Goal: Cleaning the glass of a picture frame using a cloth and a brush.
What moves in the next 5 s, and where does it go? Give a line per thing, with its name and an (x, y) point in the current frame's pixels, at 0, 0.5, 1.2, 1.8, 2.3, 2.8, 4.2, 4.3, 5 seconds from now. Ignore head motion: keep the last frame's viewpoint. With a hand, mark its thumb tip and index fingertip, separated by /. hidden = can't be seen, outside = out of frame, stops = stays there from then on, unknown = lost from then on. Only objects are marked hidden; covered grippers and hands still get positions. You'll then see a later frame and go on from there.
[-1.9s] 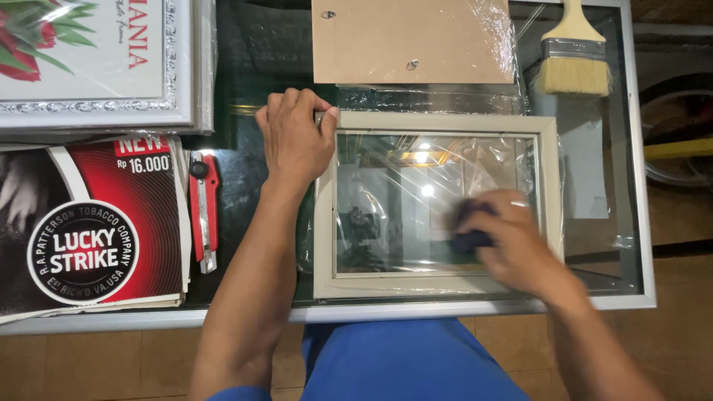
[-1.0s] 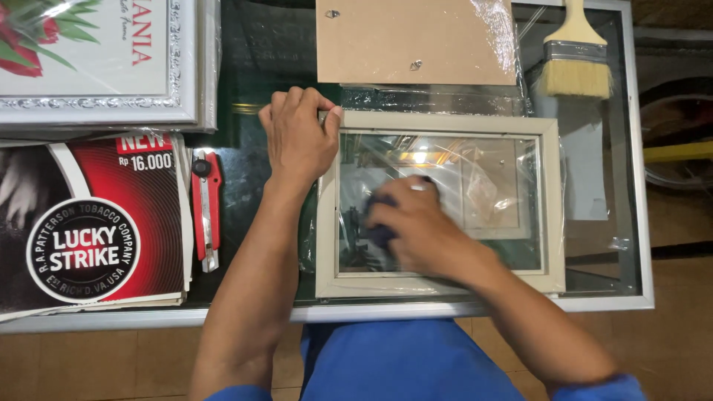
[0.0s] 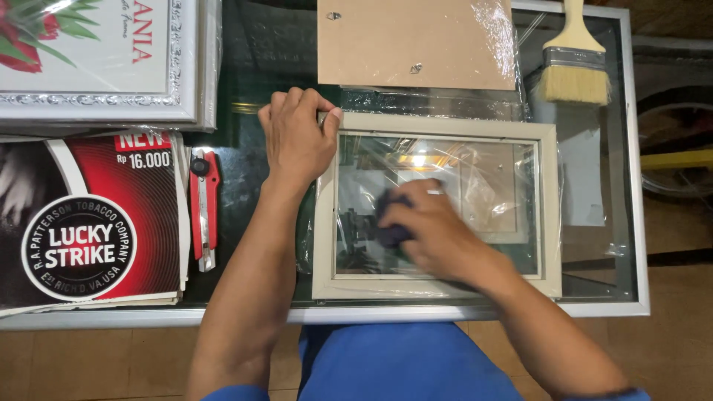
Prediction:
dark blue cloth: (391, 219) (397, 216) (442, 205) (479, 192) (392, 175) (381, 165) (465, 189) (463, 187) (369, 158)
left hand: (339, 113)/(328, 114) (337, 112)/(327, 114) (337, 111)/(327, 112) (337, 111)/(326, 112) (336, 112)/(326, 113) (336, 112)/(326, 113) (463, 184)/(470, 136) (461, 186)/(468, 146) (375, 154)/(350, 149)
right hand: (410, 244)/(390, 227) (415, 241)/(393, 220) (448, 235)/(432, 204) (489, 217)/(475, 189) (401, 195)/(391, 163) (376, 181)/(387, 158) (484, 177)/(463, 157) (479, 174)/(464, 151) (535, 144)/(535, 125)

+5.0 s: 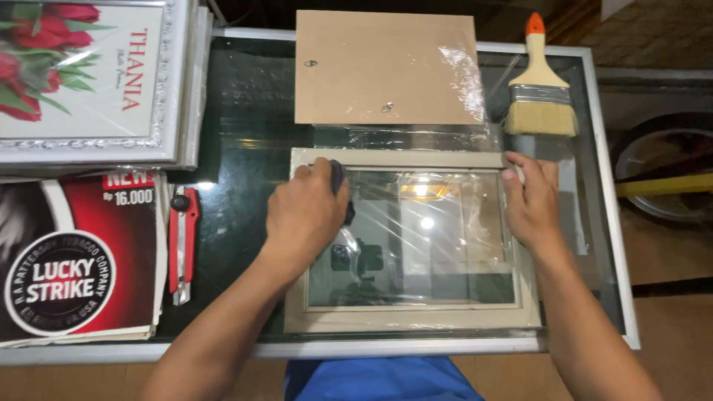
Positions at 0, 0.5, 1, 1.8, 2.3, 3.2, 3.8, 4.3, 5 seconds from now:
dark blue cloth: (340, 189) (339, 193) (338, 196) (335, 203) (393, 207) (494, 213) (414, 245) (414, 255) (500, 270)
left hand: (345, 186)/(322, 181) (484, 193)/(479, 182) (340, 193)/(317, 186) (339, 201)/(317, 188) (487, 200)/(479, 180) (488, 228)/(487, 202) (406, 241)/(417, 244) (409, 266)/(412, 271) (493, 249)/(520, 258)

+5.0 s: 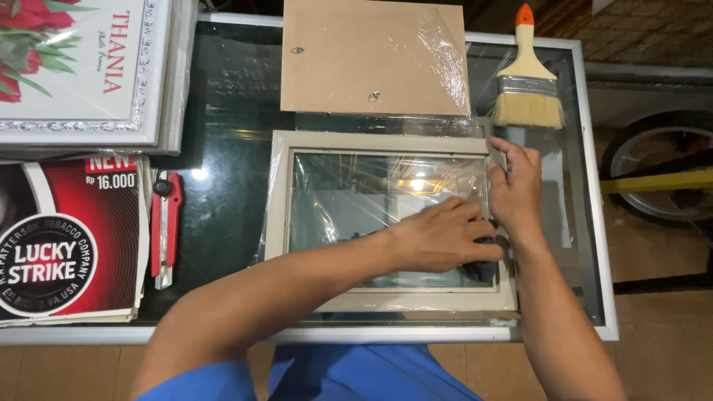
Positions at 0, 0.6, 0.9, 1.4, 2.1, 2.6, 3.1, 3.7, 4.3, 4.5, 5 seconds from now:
dark blue cloth: (481, 263) (387, 232) (356, 216) (423, 195) (481, 189) (364, 198) (415, 217) (487, 228) (369, 253) (480, 262) (311, 264)
left hand: (475, 242)/(501, 251) (367, 231)/(390, 224) (351, 207)/(348, 190) (423, 188)/(413, 180) (479, 178)/(460, 163) (360, 186)/(339, 170) (412, 194)/(403, 193) (485, 193)/(473, 189) (372, 252)/(356, 236) (475, 240)/(468, 235) (310, 262)/(287, 250)

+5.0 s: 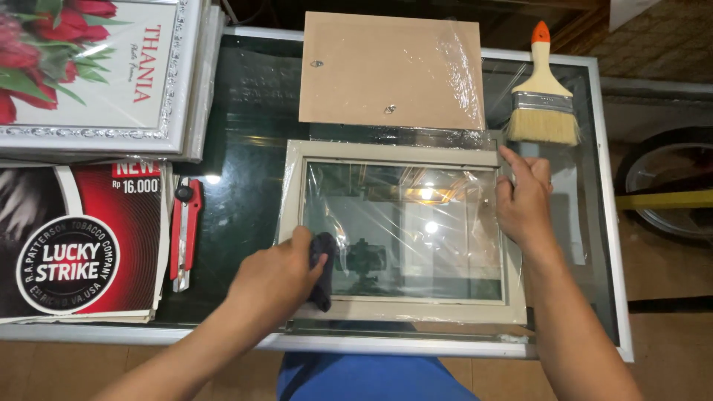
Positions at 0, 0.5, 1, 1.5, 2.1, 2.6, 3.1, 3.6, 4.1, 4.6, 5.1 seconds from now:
dark blue cloth: (322, 267) (497, 264) (414, 230) (363, 214) (482, 203) (385, 197) (478, 197) (494, 222) (438, 288) (395, 275) (426, 289)
left hand: (321, 265)/(299, 253) (497, 259)/(482, 235) (412, 225)/(397, 211) (365, 208)/(344, 206) (485, 192)/(466, 174) (384, 188)/(365, 172) (475, 174)/(467, 172) (500, 201)/(489, 196) (442, 288)/(434, 266) (401, 269)/(401, 256) (408, 285)/(434, 282)

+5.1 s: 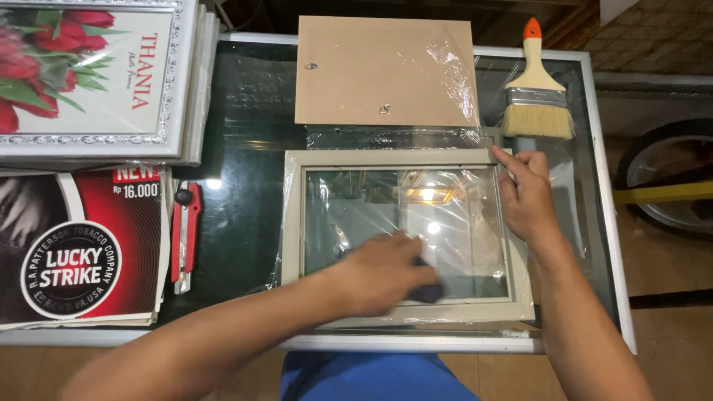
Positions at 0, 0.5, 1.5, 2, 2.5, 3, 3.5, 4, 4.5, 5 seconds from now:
dark blue cloth: (424, 285) (424, 266) (435, 230) (404, 237) (472, 223) (343, 227) (491, 205) (338, 198) (497, 180) (502, 278)
left hand: (406, 282)/(432, 278) (413, 257)/(434, 263) (421, 222)/(439, 226) (391, 234)/(412, 235) (458, 217)/(480, 217) (314, 242)/(347, 217) (465, 213)/(488, 191) (337, 200)/(326, 180) (484, 178)/(479, 163) (486, 278)/(490, 262)

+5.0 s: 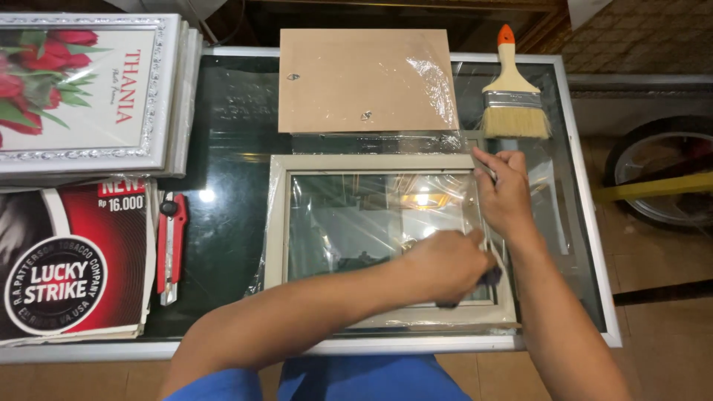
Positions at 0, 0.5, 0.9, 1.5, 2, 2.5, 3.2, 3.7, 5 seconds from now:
dark blue cloth: (481, 278) (313, 280) (443, 264) (343, 204) (456, 187) (350, 203) (472, 187) (332, 188) (432, 195)
left hand: (465, 279)/(469, 263) (292, 283)/(318, 274) (430, 256)/(444, 256) (334, 212)/(347, 194) (438, 193)/(447, 177) (345, 211)/(346, 191) (457, 195)/(456, 176) (327, 198)/(320, 177) (420, 204)/(418, 190)

